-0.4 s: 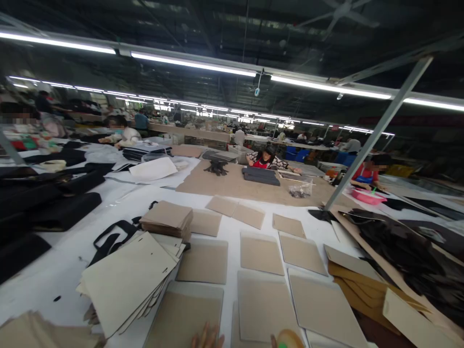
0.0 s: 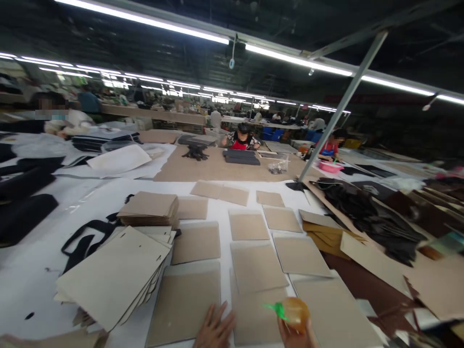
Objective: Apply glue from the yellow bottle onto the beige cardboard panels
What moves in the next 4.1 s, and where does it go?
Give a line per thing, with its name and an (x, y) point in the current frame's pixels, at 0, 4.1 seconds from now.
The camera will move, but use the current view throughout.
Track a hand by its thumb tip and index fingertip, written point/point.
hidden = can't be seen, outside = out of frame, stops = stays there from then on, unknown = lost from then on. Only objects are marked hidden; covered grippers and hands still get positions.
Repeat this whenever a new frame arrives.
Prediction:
left hand: (228, 333)/(237, 322) outside/(237, 333)

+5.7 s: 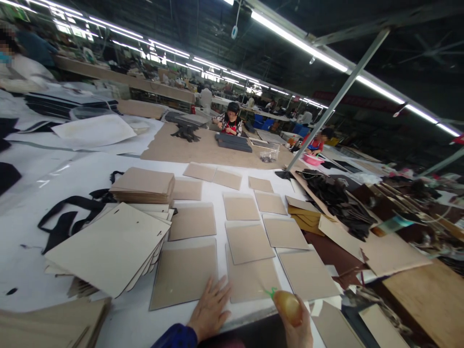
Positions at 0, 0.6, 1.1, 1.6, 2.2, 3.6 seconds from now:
yellow glue bottle with green nozzle: (287, 305) (294, 309) (283, 285) (273, 265) (260, 258) (263, 258)

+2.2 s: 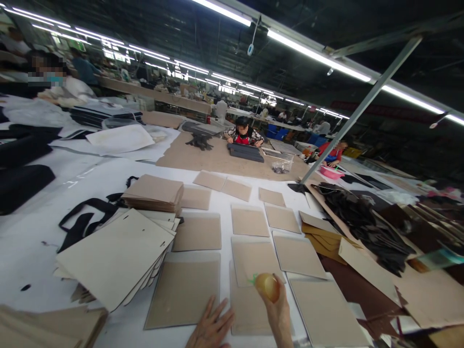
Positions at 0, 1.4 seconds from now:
right hand: (262, 286)/(273, 275) (276, 285)/(273, 279)

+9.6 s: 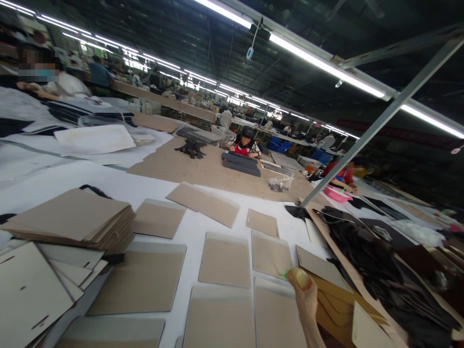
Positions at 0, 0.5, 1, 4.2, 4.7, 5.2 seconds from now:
yellow glue bottle with green nozzle: hidden (252, 301) outside (113, 336) (86, 316) (122, 318)

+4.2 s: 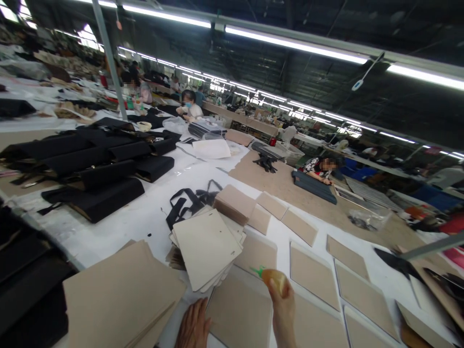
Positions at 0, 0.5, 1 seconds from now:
yellow glue bottle with green nozzle: (275, 280) (252, 261) (271, 274)
right hand: (270, 276)/(280, 273) (249, 261)/(261, 254) (265, 272)/(277, 264)

